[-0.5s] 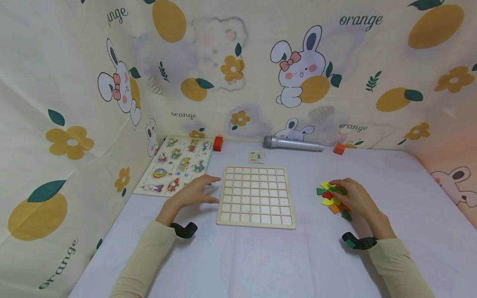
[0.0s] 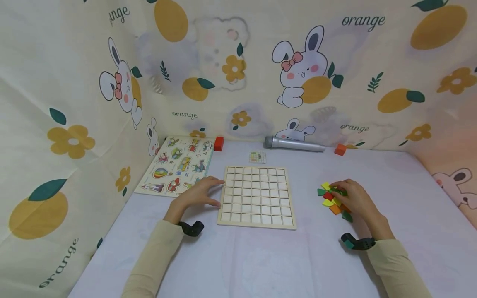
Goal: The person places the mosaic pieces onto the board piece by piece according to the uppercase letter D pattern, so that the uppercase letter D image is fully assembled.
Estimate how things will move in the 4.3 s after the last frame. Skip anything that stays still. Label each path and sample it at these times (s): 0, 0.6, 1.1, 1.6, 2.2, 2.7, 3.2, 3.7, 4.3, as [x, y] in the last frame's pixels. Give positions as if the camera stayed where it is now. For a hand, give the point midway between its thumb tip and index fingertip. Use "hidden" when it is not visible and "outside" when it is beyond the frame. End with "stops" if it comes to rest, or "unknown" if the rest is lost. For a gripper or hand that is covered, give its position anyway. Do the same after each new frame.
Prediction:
light green square tile: [335, 190] [335, 190] [332, 187] [288, 180] [247, 173] [239, 175] stops
right hand: [335, 191] [336, 191] [331, 188] [291, 179] [250, 174] [242, 177] [242, 177] [247, 173] [277, 171]

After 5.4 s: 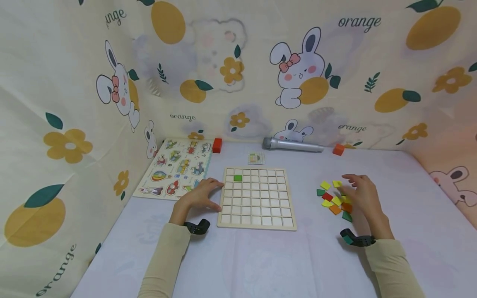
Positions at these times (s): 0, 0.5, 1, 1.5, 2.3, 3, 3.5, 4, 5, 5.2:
light green square tile: hidden [343, 191] [337, 185] [284, 178] [248, 179] stops
right hand: [344, 183] [344, 188] [336, 184] [286, 177] [251, 180] [249, 179] [252, 178] [272, 176] [325, 179] [328, 182]

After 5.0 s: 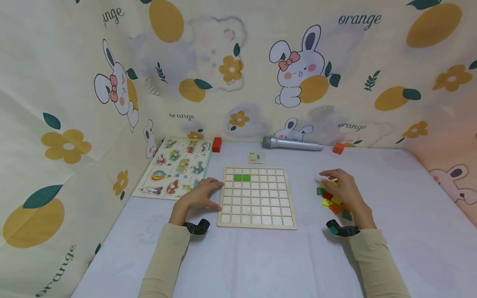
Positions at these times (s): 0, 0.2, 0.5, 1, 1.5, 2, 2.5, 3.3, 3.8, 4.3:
yellow rounded tile: [325, 183] [324, 183] [324, 183] [318, 180] [278, 175] [257, 178] stops
right hand: [325, 178] [328, 181] [327, 184] [323, 181] [283, 175] [261, 177] [259, 179] [278, 175] [306, 181] [321, 189]

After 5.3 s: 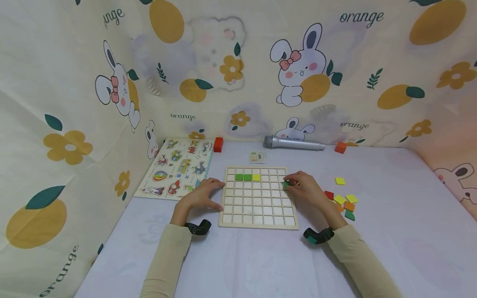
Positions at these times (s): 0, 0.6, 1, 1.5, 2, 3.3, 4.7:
dark green rounded tile: [285, 185] [265, 186] stops
red square tile: [329, 195] [329, 195] [329, 195] [329, 195] hidden [328, 194] [269, 194]
right hand: [289, 184] [268, 185] [268, 185] [276, 183] [306, 184] [331, 194] [274, 196]

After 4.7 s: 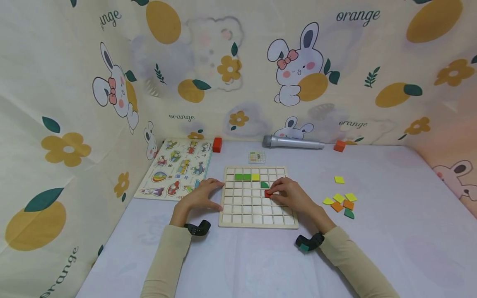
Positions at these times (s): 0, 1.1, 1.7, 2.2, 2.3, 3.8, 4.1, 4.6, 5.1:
dark green rounded tile: [349, 214] [349, 214] [349, 214] [349, 214] [349, 214] [338, 209] [301, 198] [267, 200] [266, 202]
right hand: [273, 195] [287, 190] [326, 196] [352, 206] [354, 208] [343, 210] [307, 200] [274, 201] [272, 203]

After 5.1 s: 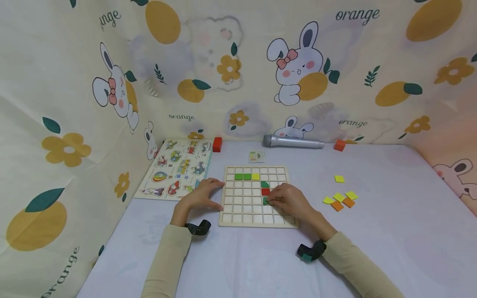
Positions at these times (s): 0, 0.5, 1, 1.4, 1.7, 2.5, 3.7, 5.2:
yellow rounded tile: [328, 200] [328, 200] [328, 200] [323, 200] [319, 200] [310, 199] [257, 208] [257, 208]
right hand: [272, 202] [271, 202] [284, 193] [310, 190] [322, 195] [314, 200] [262, 212] [325, 201]

